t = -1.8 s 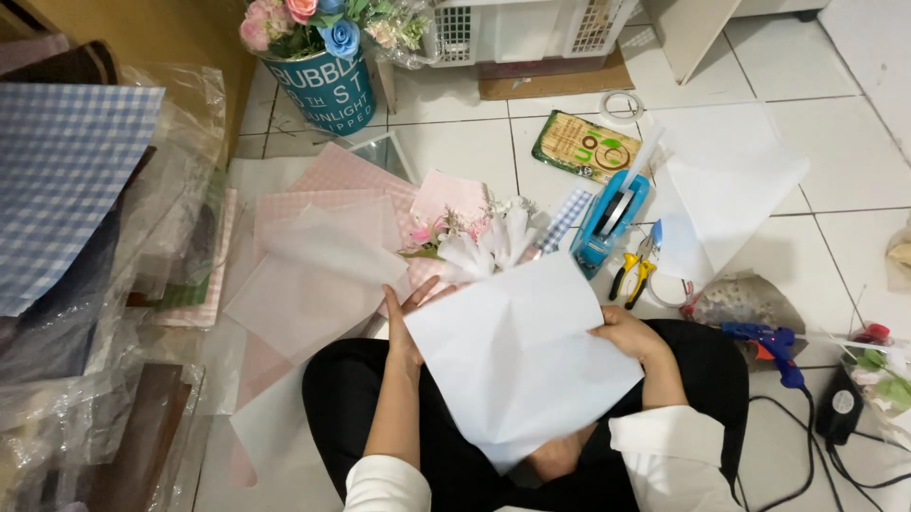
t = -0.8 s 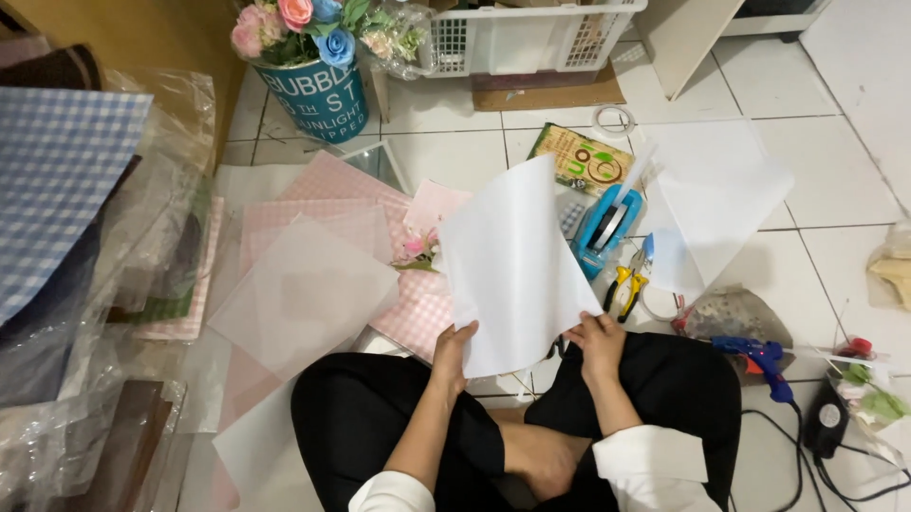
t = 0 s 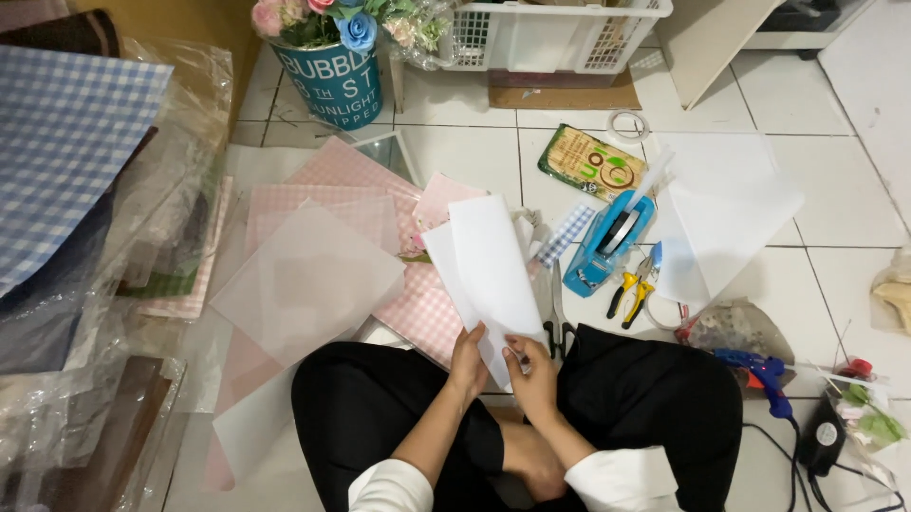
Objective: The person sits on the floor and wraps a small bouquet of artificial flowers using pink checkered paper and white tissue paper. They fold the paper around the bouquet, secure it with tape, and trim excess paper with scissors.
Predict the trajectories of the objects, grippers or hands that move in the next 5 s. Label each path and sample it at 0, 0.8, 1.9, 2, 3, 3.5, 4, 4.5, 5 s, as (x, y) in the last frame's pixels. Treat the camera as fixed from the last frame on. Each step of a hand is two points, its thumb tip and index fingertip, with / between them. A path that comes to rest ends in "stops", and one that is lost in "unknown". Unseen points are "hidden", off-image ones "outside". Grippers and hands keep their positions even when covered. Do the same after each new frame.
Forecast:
white wrapping paper sheet: (487, 284) (489, 287) (510, 292) (516, 295) (520, 295) (519, 295) (519, 297) (522, 294) (513, 300)
left hand: (483, 318)/(487, 312) (504, 322)/(507, 319) (533, 327)/(517, 329) (527, 324)/(519, 328) (527, 325)/(524, 323) (511, 314)/(519, 326) (509, 313)/(516, 335) (520, 320)/(521, 333) (514, 324)/(512, 335)
right hand: (508, 348)/(508, 347) (513, 352)/(512, 344) (527, 322)/(529, 320) (525, 323)/(527, 327) (530, 319)/(531, 323) (530, 318)/(530, 324) (531, 318)/(530, 324) (538, 316)/(536, 321) (533, 314)/(529, 320)

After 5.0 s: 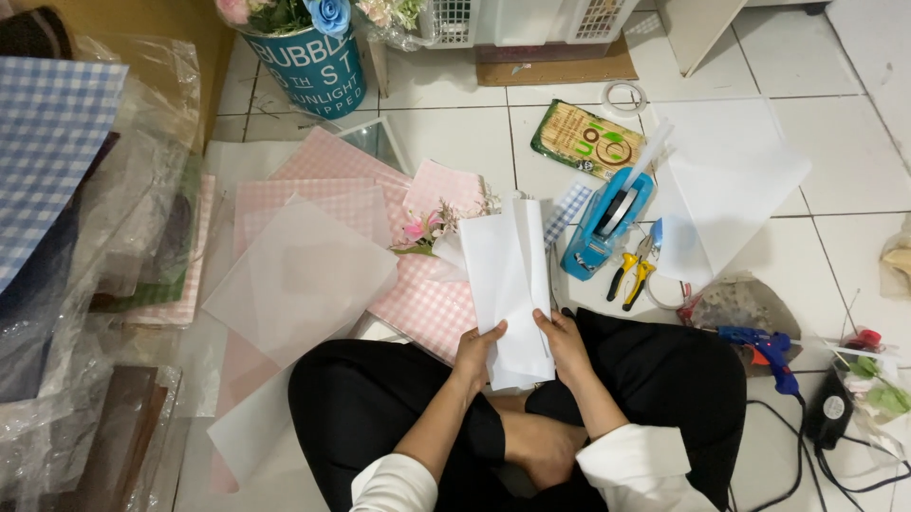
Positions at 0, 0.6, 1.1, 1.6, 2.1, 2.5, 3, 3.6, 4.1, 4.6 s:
white wrapping paper sheet: (508, 292) (510, 296) (496, 305) (515, 284) (493, 269) (488, 271) (489, 276) (497, 275) (502, 274) (507, 273)
left hand: (510, 316)/(510, 326) (514, 316)/(510, 319) (492, 292)/(487, 303) (522, 317)/(516, 316) (504, 304)/(500, 305) stops
right hand: (530, 305)/(526, 311) (522, 319)/(525, 320) (513, 332)/(516, 332) (529, 305)/(530, 307) (605, 237)/(608, 241) (571, 273)/(572, 272) (521, 302)/(523, 283) (520, 298)/(525, 297) (567, 277)/(576, 273) (588, 261)/(597, 266)

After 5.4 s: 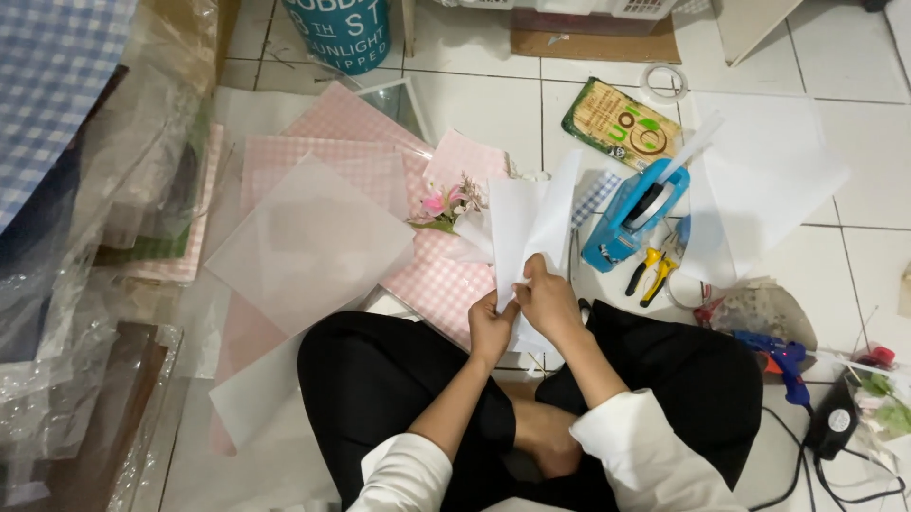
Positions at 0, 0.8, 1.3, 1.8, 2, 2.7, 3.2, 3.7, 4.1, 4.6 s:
white wrapping paper sheet: (530, 245) (538, 266) (607, 233) (538, 184) (529, 169) (531, 172) (535, 176) (525, 176) (529, 174) (532, 167)
small artificial flower bouquet: (461, 216) (461, 216) (519, 218) (513, 210) (511, 215) (516, 213) (517, 229) (514, 226) (511, 224) (514, 216)
left hand: (519, 298)/(520, 298) (518, 293)/(519, 297) (522, 253)/(496, 257) (509, 271)/(480, 254) (510, 271)/(486, 261) (504, 272)/(508, 280) (520, 278)/(500, 284) (525, 266)/(492, 279) (514, 268)/(488, 279) (507, 276)/(500, 278)
right hand: (516, 288)/(530, 278) (547, 299)/(551, 296) (607, 271)/(611, 275) (518, 236)/(524, 232) (527, 247)/(531, 238) (526, 264)/(518, 263) (532, 272)/(532, 276) stops

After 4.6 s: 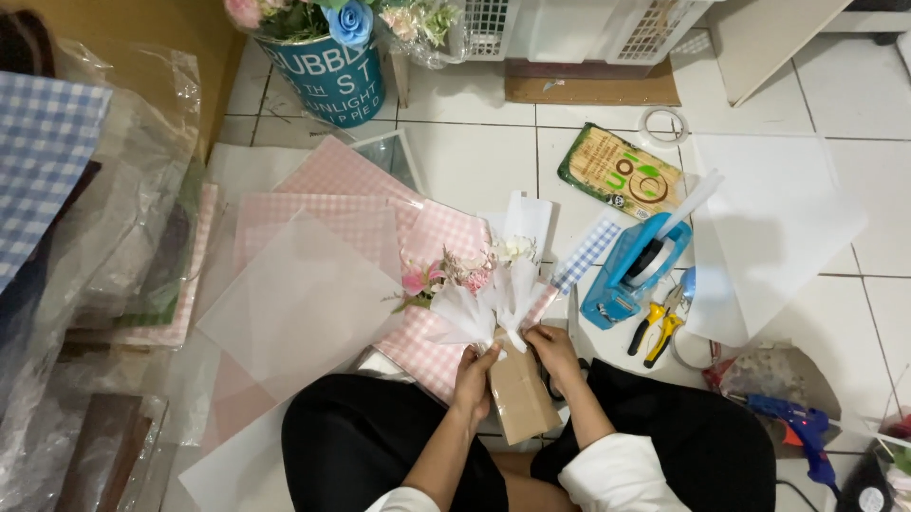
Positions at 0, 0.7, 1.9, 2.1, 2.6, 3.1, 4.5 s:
white wrapping paper sheet: (525, 228) (530, 230) (540, 242) (536, 239) (532, 235) (530, 221) (551, 209)
left hand: (500, 345)/(493, 344) (500, 344)/(489, 348) (515, 354)/(485, 349) (515, 353)/(492, 353) (514, 350)/(497, 350) (530, 353)/(496, 340) (525, 365)/(495, 341)

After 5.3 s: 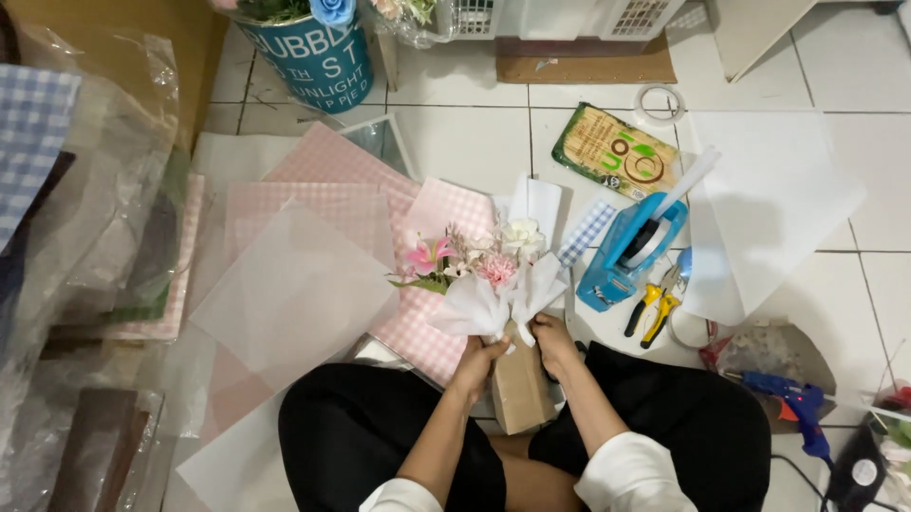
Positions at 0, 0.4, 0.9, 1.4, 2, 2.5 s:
white wrapping paper sheet: (532, 213) (545, 199) (560, 179) (573, 193) (599, 165) (572, 176)
small artificial flower bouquet: (497, 299) (498, 301) (496, 311) (507, 307) (526, 289) (515, 280)
left hand: (517, 330)/(494, 320) (524, 341)/(510, 329) (515, 363)/(515, 336) (514, 361)/(510, 330) (547, 347)/(524, 314) (524, 331)/(497, 313)
right hand: (523, 324)/(516, 315) (525, 318)/(529, 309) (535, 347)/(534, 348) (523, 365)/(534, 331) (538, 338)/(555, 296) (531, 326)/(544, 315)

